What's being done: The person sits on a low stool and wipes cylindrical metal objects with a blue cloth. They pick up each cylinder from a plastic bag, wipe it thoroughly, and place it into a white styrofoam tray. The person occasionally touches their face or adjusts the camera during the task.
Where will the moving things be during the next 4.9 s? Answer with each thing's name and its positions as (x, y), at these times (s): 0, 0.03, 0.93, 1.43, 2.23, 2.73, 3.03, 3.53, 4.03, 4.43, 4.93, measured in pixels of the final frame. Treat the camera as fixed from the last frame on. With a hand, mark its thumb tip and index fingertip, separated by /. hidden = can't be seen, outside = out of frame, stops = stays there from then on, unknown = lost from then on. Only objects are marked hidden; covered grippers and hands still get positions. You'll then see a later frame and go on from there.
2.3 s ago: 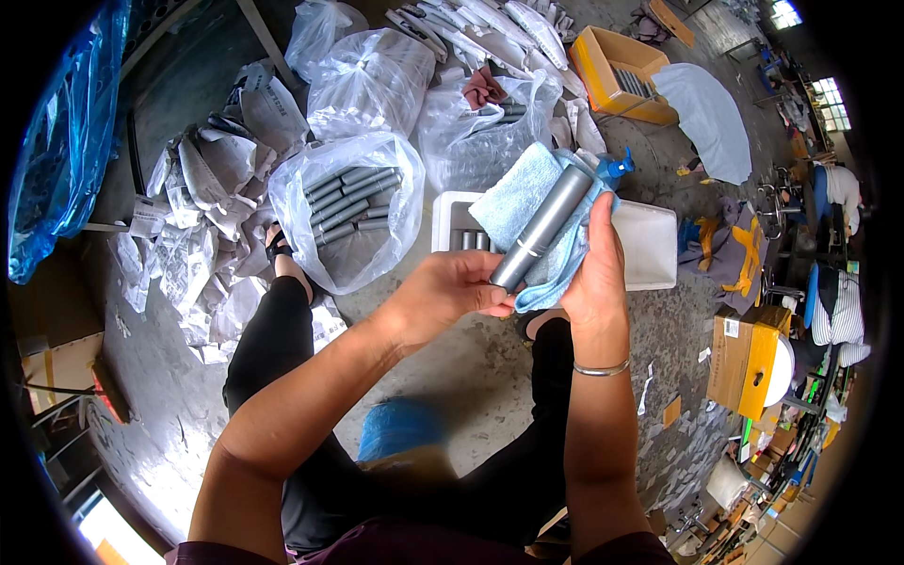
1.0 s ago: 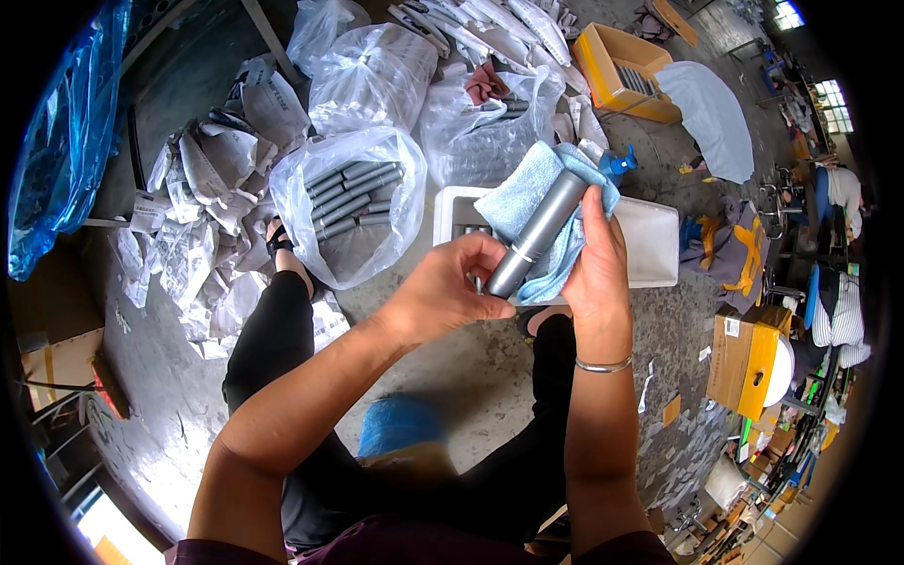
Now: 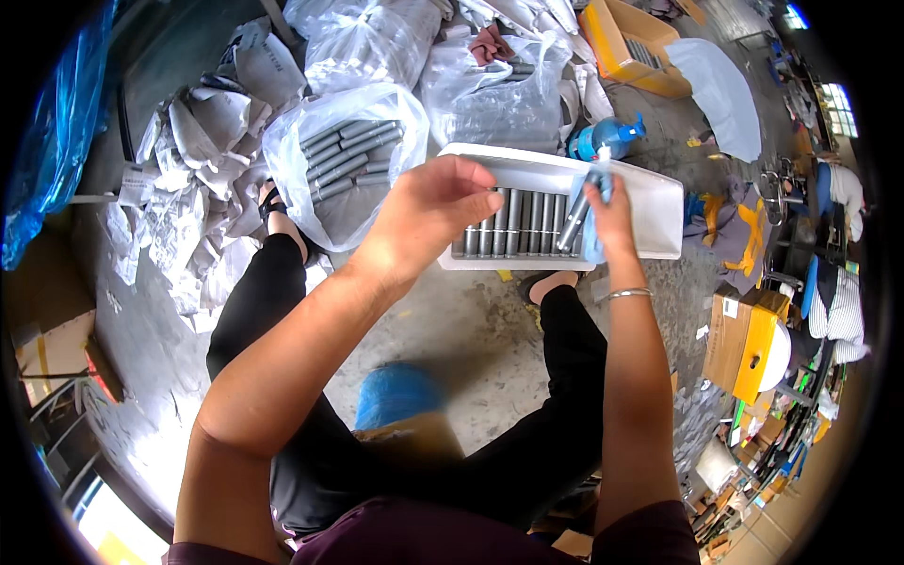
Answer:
light blue cloth: (592, 226) (587, 227) (559, 217) (584, 305) (534, 253) (540, 200) (472, 184) (572, 227) (532, 209) (573, 245) (588, 231)
gray metal cylinder: (576, 218) (570, 223) (558, 239) (580, 228) stops
gray metal cylinder: (373, 179) (373, 179) (373, 179) (373, 179) (365, 185) (373, 169) (450, 260) (526, 250) hidden hidden hidden
left hand: (500, 202)/(492, 186) (499, 200)/(492, 185) (477, 175)/(481, 169) (359, 228)/(356, 227) (364, 201)/(366, 186) (370, 137)/(379, 133) (464, 195)/(459, 194) (543, 303)/(532, 318) (536, 275)/(528, 239) (524, 361)/(514, 350) (531, 337)/(530, 317)
right hand: (587, 184)/(599, 174) (577, 190)/(590, 180) (559, 183)/(567, 180) (633, 272)/(571, 237) (585, 226)/(551, 223) (605, 174)/(557, 154) (454, 189)/(456, 163) (623, 187)/(579, 144) (542, 148)/(541, 167) (597, 216)/(555, 229) (592, 194)/(566, 202)

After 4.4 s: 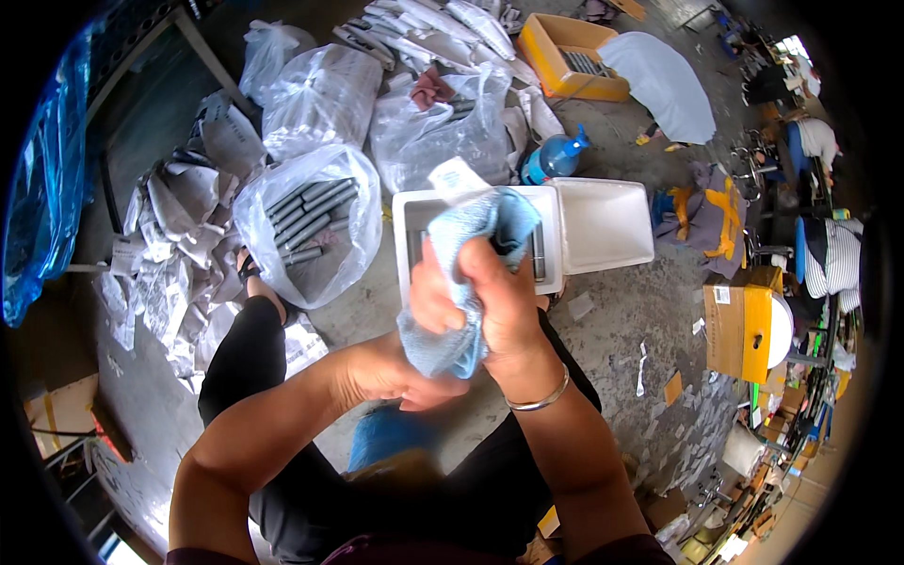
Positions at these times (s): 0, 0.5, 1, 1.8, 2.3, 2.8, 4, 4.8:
light blue cloth: (459, 275) (484, 258) (458, 218) (523, 230) (526, 225) (524, 226) (392, 249) (388, 256)
gray metal cylinder: hidden hidden hidden (479, 308) (483, 273) (478, 272) (383, 228) (358, 233)
left hand: (462, 389)/(454, 380) (470, 366)/(472, 347) (475, 314)/(470, 293) (454, 309)/(482, 336) (480, 305)/(473, 296) (474, 304)/(480, 303) (395, 202)/(378, 178) (329, 167)/(341, 175)
right hand: (469, 245)/(446, 263) (477, 223)/(462, 235) (437, 192)/(445, 207) (550, 178)/(515, 211) (550, 159)/(531, 180) (554, 163)/(531, 184) (378, 270)/(404, 233) (381, 284)/(404, 250)

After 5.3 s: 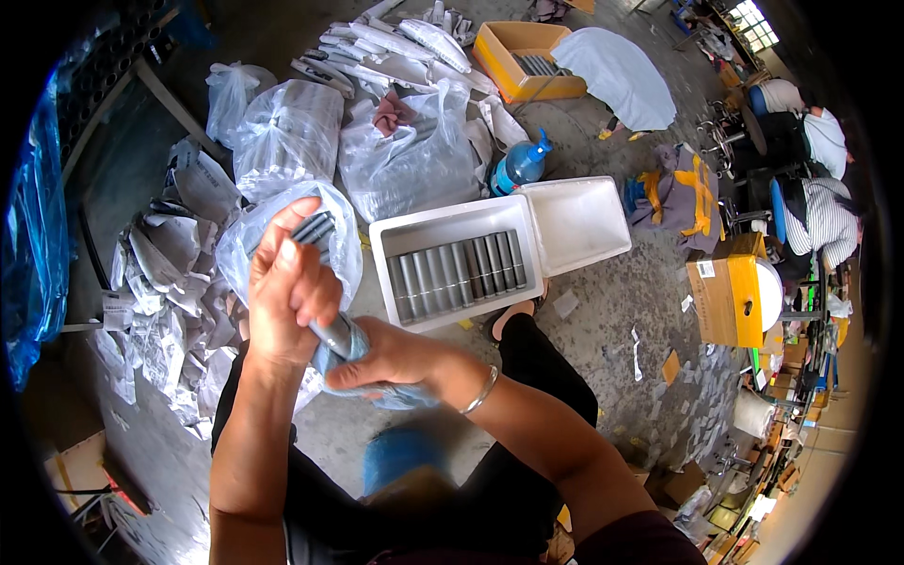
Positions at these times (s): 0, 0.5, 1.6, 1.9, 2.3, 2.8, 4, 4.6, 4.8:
light blue cloth: (360, 373) (344, 397) (382, 366) (374, 380) (413, 312) (459, 240) (456, 216) (450, 215) (448, 215)
gray metal cylinder: (331, 331) (334, 360) (350, 315) (330, 310) (343, 225) (416, 242) (450, 248) stops
left hand: (283, 231)/(311, 217) (299, 257)/(329, 243) (322, 218)/(336, 229) (267, 214)/(319, 198) (371, 273)/(374, 225) (418, 319)/(414, 288) (421, 325)/(420, 285) (425, 319)/(429, 286) (427, 328)/(424, 289)
right hand: (329, 377)/(346, 368) (333, 404)/(349, 397) (343, 357)/(354, 348) (369, 365)/(355, 367) (388, 316)/(390, 299) (498, 187)/(449, 187) (515, 180)/(473, 176) (517, 182)/(469, 181) (520, 183)/(464, 181)

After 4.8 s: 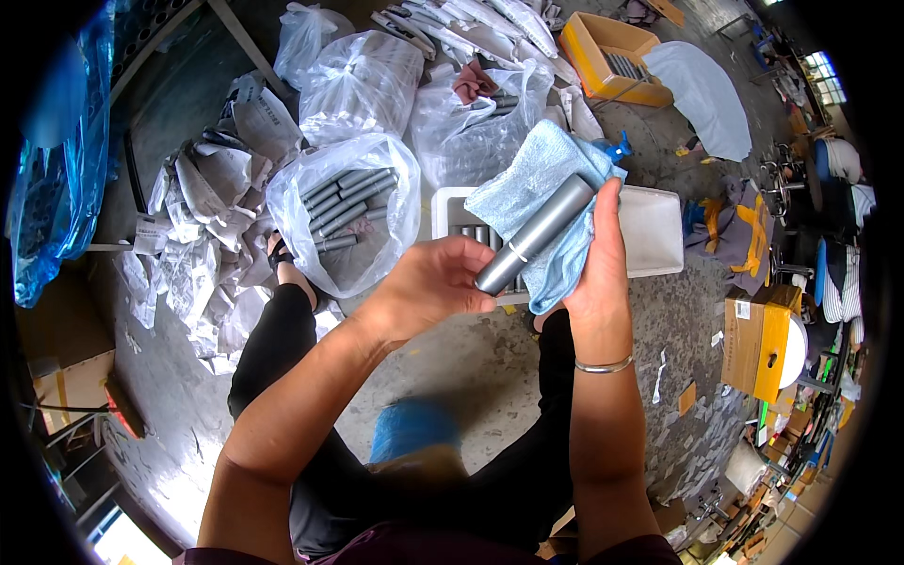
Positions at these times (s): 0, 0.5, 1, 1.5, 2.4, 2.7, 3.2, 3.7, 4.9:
light blue cloth: (537, 198) (537, 201) (547, 201) (544, 198) (539, 197) (544, 202) (556, 221) (557, 226) (491, 265)
gray metal cylinder: (535, 234) (534, 236) (543, 225) (544, 229) (537, 228) (535, 228) (541, 231) (537, 227) (505, 197)
left hand: (495, 310)/(498, 269) (499, 314)/(498, 274) (500, 296)/(501, 258) (494, 301)/(495, 260) (485, 299)/(479, 256) (484, 295)/(470, 259) (489, 297)/(477, 266) (508, 299)/(506, 263) (490, 299)/(485, 287)
right hand: (617, 183)/(559, 167) (617, 183)/(556, 173) (609, 186)/(565, 171) (633, 190)/(564, 178) (615, 190)/(561, 170) (599, 189)/(565, 179) (570, 200)/(561, 189) (559, 197)/(557, 183) (506, 267)/(492, 247)

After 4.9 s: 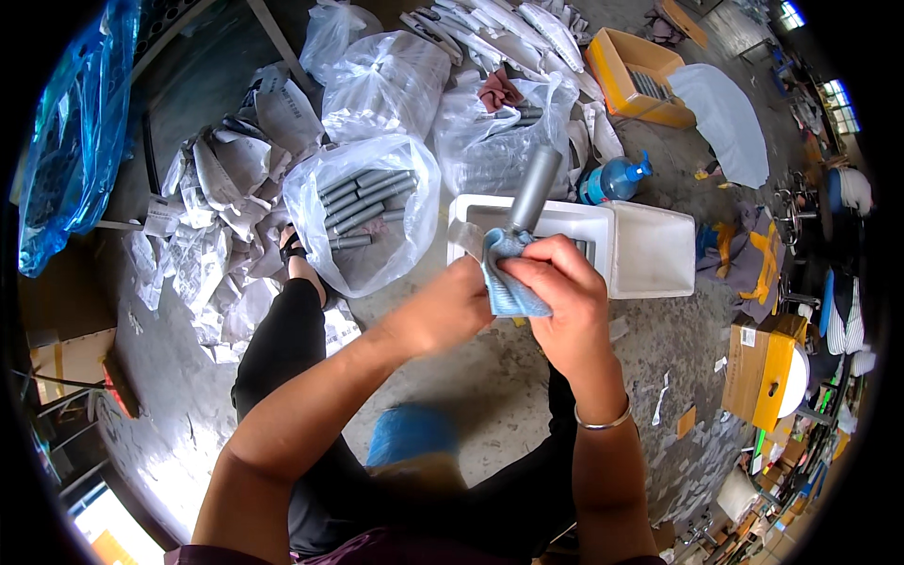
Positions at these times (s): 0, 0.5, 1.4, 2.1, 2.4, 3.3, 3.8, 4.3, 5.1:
light blue cloth: (511, 277) (533, 250) (529, 258) (547, 264) (534, 273) (527, 296) (547, 295) (533, 276) (523, 271)
gray metal cylinder: (528, 209) (526, 212) (522, 216) (502, 189) (508, 196) (515, 203) (523, 206) (524, 217) (511, 221)
left hand: (506, 311)/(501, 299) (510, 295)/(494, 282) (511, 293)/(506, 285) (509, 283)/(512, 256) (509, 285)/(512, 246) (506, 288)/(496, 266) (512, 302)/(528, 268) (501, 293)/(490, 271) (495, 292)/(481, 274)
right hand: (525, 280)/(513, 259) (541, 264)/(530, 238) (552, 257)/(548, 232) (551, 237)/(544, 217) (519, 260)/(523, 243) (508, 253)/(521, 230) (537, 260)/(547, 233) (520, 265)/(533, 235) (510, 263)/(525, 235)

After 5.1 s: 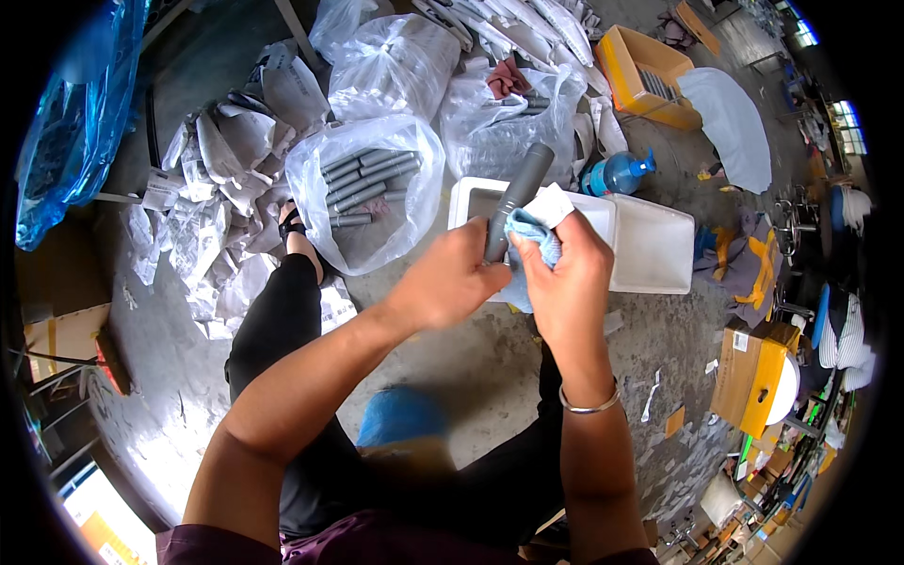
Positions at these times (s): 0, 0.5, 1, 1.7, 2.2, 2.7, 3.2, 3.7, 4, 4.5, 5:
light blue cloth: (528, 251) (527, 256) (518, 267) (517, 267) (570, 249) (555, 252) (547, 256) (544, 264) (540, 265) (529, 266) (528, 260)
gray metal cylinder: (517, 202) (515, 208) (512, 208) (517, 205) (520, 179) (511, 170) (491, 165) (428, 118) (426, 103) (428, 111) (440, 119)
left hand: (498, 272)/(485, 253) (498, 273)/(483, 261) (499, 276)/(491, 256) (499, 275)/(493, 256) (506, 280)/(524, 246) (507, 267)/(507, 245) (514, 249)/(521, 226) (474, 194)/(482, 177) (451, 190)/(465, 157) (458, 194)/(479, 161) (461, 205)/(490, 173)
right hand: (515, 242)/(532, 215) (515, 247)/(529, 224) (512, 247)/(531, 228) (516, 249)/(533, 229) (572, 213)/(580, 204) (551, 220)/(558, 208) (542, 224)/(551, 208) (540, 232)/(548, 213) (534, 234)/(542, 217) (523, 239)/(529, 216) (528, 234)/(538, 207)

